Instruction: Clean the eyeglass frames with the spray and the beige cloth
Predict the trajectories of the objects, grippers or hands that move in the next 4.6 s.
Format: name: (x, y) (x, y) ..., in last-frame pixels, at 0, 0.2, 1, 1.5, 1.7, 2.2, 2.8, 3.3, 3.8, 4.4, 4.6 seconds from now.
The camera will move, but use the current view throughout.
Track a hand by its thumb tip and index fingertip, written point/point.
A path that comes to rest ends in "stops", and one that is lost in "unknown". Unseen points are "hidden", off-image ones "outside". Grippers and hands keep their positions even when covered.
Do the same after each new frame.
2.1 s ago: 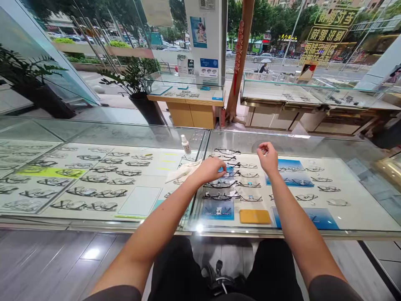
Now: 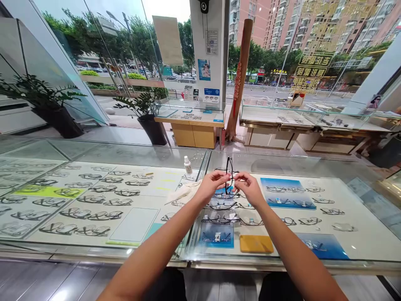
black half-rim eyeglasses: (229, 176) (230, 176) (228, 176) (232, 179) (230, 177) (228, 176) (216, 169) (229, 174) (232, 177) (246, 172) (246, 171)
left hand: (230, 176)/(227, 177) (231, 177)/(228, 179) (230, 176)/(227, 179) (233, 182)/(230, 184) (231, 179)/(228, 181) (229, 177)/(226, 179) (218, 167)/(217, 169) (229, 178)/(226, 180) (228, 177)/(228, 178) (197, 166)/(192, 162) (198, 165)/(196, 162)
right hand: (234, 182)/(234, 180) (233, 182)/(233, 181) (252, 170)/(252, 168) (238, 182)/(232, 177) (238, 181)/(235, 177) (239, 179)/(237, 176) (243, 176)/(240, 178) (228, 187)/(226, 177) (230, 184)/(230, 177) (243, 174)/(240, 175) (244, 173)/(240, 175)

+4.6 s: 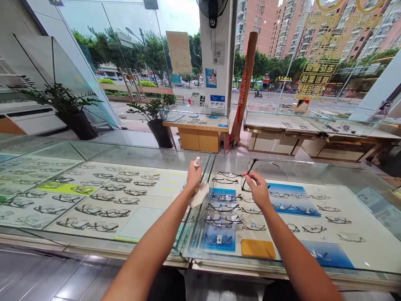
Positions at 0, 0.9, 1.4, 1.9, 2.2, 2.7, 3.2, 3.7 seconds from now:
black half-rim eyeglasses: (249, 174) (235, 184) (232, 187) (243, 178) (242, 179) (245, 177) (245, 176) (248, 176)
small white spray bottle: (196, 166) (219, 180) (220, 178) (228, 185) (228, 185) (195, 165) stops
left hand: (203, 167)/(201, 165) (222, 172)/(223, 183) (226, 175)/(223, 182) (237, 187)/(231, 189) (237, 186)/(231, 190) (200, 168)/(199, 166) (199, 171)/(197, 167) (208, 179)/(205, 178)
right hand: (246, 176)/(243, 177) (233, 186)/(229, 189) (230, 190)/(227, 193) (241, 180)/(237, 183) (239, 182)/(235, 184) (244, 178)/(241, 182) stops

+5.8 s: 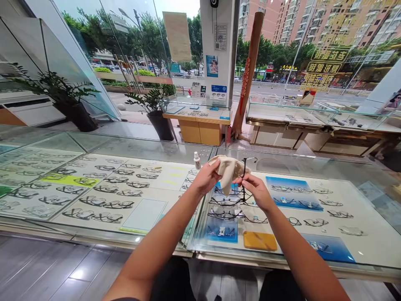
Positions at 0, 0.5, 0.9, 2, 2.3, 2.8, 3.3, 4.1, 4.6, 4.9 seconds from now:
black half-rim eyeglasses: (244, 179) (241, 181) (238, 185) (237, 185) (239, 184) (243, 162) (246, 151) (243, 150) (241, 150) (251, 142)
beige cleaning cloth: hidden (234, 178) (229, 181) (227, 181) (231, 180) (233, 164) (236, 146) (234, 143) (233, 144) (236, 142)
right hand: (242, 182)/(237, 185) (239, 182)/(235, 186) (236, 188)/(232, 192) (236, 188)/(230, 191) (238, 187)/(232, 188) (242, 166)/(235, 167) (247, 155)/(242, 163) (241, 154)/(237, 162) (238, 155)/(234, 162) (249, 143)/(245, 152)

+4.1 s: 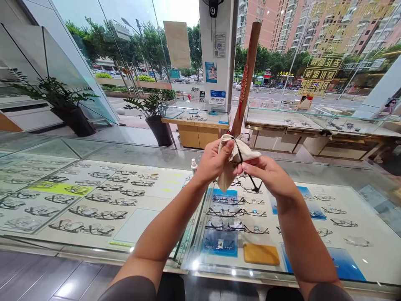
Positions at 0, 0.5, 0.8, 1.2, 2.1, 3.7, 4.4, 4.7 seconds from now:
black half-rim eyeglasses: (242, 161) (240, 161) (251, 152) (260, 143) (253, 145) (271, 144) (263, 149) (259, 152)
beige cleaning cloth: (233, 158) (232, 158) (235, 156) (242, 175) (238, 168) (222, 159) (194, 181) (181, 191)
left hand: (234, 142)/(236, 153) (234, 143)/(234, 152) (228, 134)/(233, 145) (246, 148)/(250, 158) (246, 149)/(247, 154) (219, 132)/(221, 138) unknown
right hand: (241, 165)/(236, 174) (237, 166)/(233, 173) (249, 154)/(245, 162) (258, 143)/(251, 147) (247, 150)/(239, 152) (273, 139)/(263, 142) (263, 148)/(258, 158) (261, 152)/(257, 166)

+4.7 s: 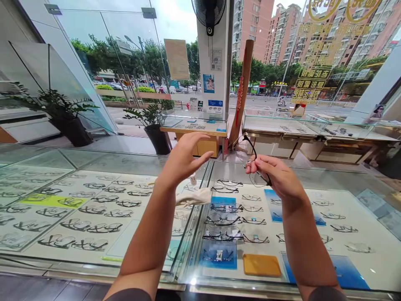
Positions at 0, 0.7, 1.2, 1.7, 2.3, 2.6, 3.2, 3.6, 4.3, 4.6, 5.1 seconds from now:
black half-rim eyeglasses: (253, 160) (246, 171) (245, 158) (242, 150) (242, 144) (242, 145) (242, 145) (244, 144) (240, 143) stops
left hand: (213, 154)/(211, 141) (240, 184)/(238, 157) (233, 171)/(220, 148) (231, 160)/(217, 139) (229, 153)/(214, 133) (230, 152)/(216, 135) (231, 153)/(216, 134) (232, 152)/(220, 134) (232, 153)/(217, 133) (231, 152)/(215, 133) (228, 150)/(215, 132)
right hand: (255, 160)/(252, 173) (248, 173)/(252, 189) (264, 163)/(261, 155) (258, 162)/(265, 144) (258, 156)/(271, 141) (259, 155)/(269, 140) (256, 156)/(267, 142) (258, 154)/(270, 141) (254, 154)/(262, 141) (252, 155)/(261, 144) (256, 154)/(264, 141)

